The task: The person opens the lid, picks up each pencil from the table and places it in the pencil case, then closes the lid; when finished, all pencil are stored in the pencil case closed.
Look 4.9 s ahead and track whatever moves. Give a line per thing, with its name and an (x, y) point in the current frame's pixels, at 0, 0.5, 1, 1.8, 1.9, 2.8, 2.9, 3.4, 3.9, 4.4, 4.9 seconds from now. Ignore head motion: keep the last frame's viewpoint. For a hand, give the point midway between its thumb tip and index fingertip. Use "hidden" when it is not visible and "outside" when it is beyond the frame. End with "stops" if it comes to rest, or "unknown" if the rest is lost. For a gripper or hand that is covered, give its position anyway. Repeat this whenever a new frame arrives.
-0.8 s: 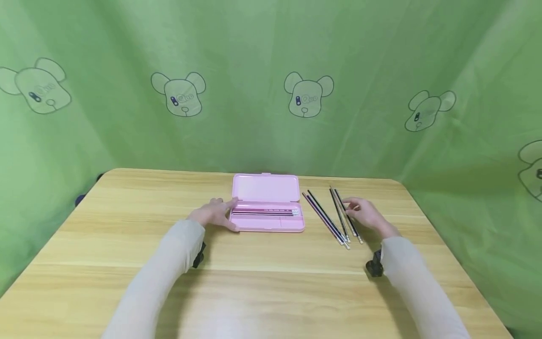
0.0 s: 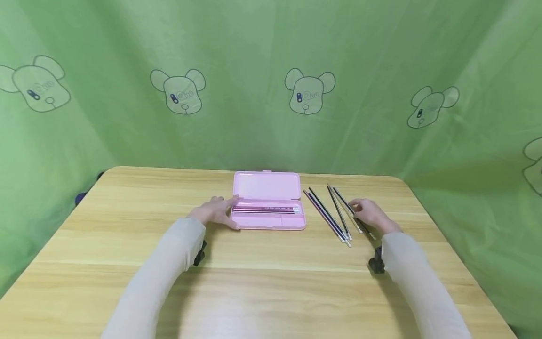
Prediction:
dark blue pencil: (353, 212) (354, 211) (350, 208) (305, 199) (300, 200) (265, 204) stops
right hand: (363, 209) (364, 209) (359, 205) (320, 200) (314, 200) (281, 203) (280, 203) (280, 203) (281, 203) (295, 200) (315, 201)

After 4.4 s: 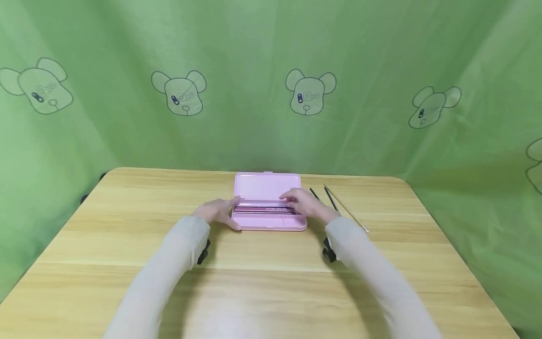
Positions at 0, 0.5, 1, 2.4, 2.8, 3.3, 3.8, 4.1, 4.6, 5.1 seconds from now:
yellow pencil: (347, 209) hidden hidden (346, 207) (337, 198) (310, 195) (284, 200) (270, 202) (267, 202) (266, 204)
right hand: (296, 201) (316, 202) (338, 200) (355, 204) (349, 197) (324, 194) (300, 200) (287, 201) (280, 202) (282, 200)

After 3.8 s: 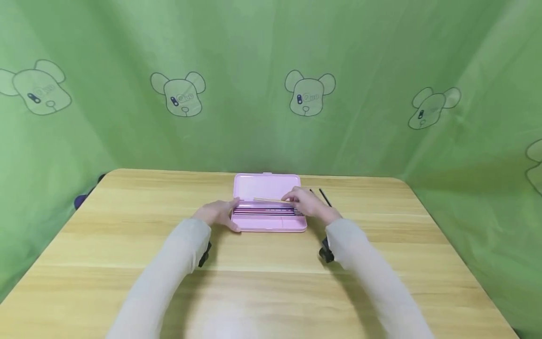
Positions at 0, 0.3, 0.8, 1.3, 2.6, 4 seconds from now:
yellow pencil: (284, 202) (270, 203) stops
right hand: (299, 201) (286, 202) (279, 203) (281, 202) (329, 199) (348, 209)

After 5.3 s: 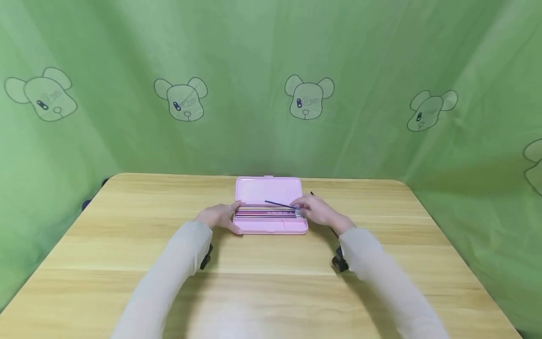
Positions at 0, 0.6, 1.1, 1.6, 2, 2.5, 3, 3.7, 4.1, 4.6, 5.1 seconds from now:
dark blue pencil: (295, 208) (269, 213) stops
black pencil: (327, 215) (327, 215) (327, 215) (327, 215) (327, 215) (327, 215) (327, 215) (332, 215) (333, 216) (329, 206) (308, 207)
right hand: (309, 207) (286, 212) (282, 213) (281, 212) (289, 210) (308, 206) (337, 206) (344, 213) (343, 214) (341, 207) (324, 208)

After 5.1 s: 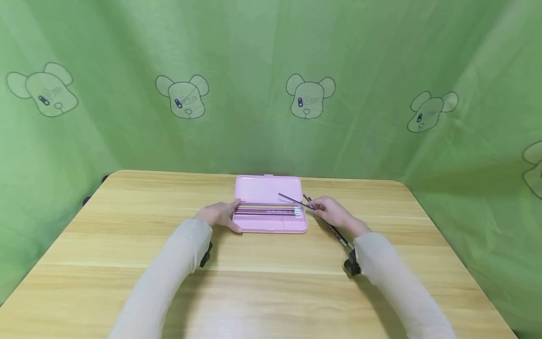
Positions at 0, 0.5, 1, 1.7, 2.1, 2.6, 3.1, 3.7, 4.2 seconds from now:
black pencil: (308, 206) (287, 209) (269, 211) stops
dark blue pencil: (334, 229) (334, 229) (334, 229) (334, 229) (334, 229) (334, 229) (331, 222) (336, 217) (334, 210)
right hand: (323, 207) (306, 208) (287, 210) (284, 210) (293, 206) (324, 202) (337, 214) (341, 213) (341, 208)

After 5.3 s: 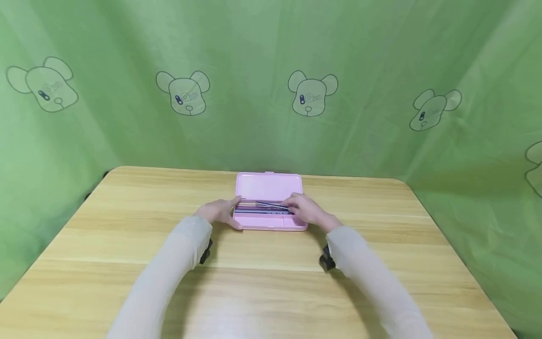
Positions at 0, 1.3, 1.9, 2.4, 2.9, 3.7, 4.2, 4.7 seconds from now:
dark blue pencil: (285, 207) (268, 209) stops
red striped pencil: (325, 218) (325, 218) (325, 218) (325, 218) (325, 218) (333, 208) (308, 202) (270, 205)
right hand: (298, 207) (282, 205) (300, 201) (325, 204) (332, 212) (341, 206) (320, 203) (286, 204)

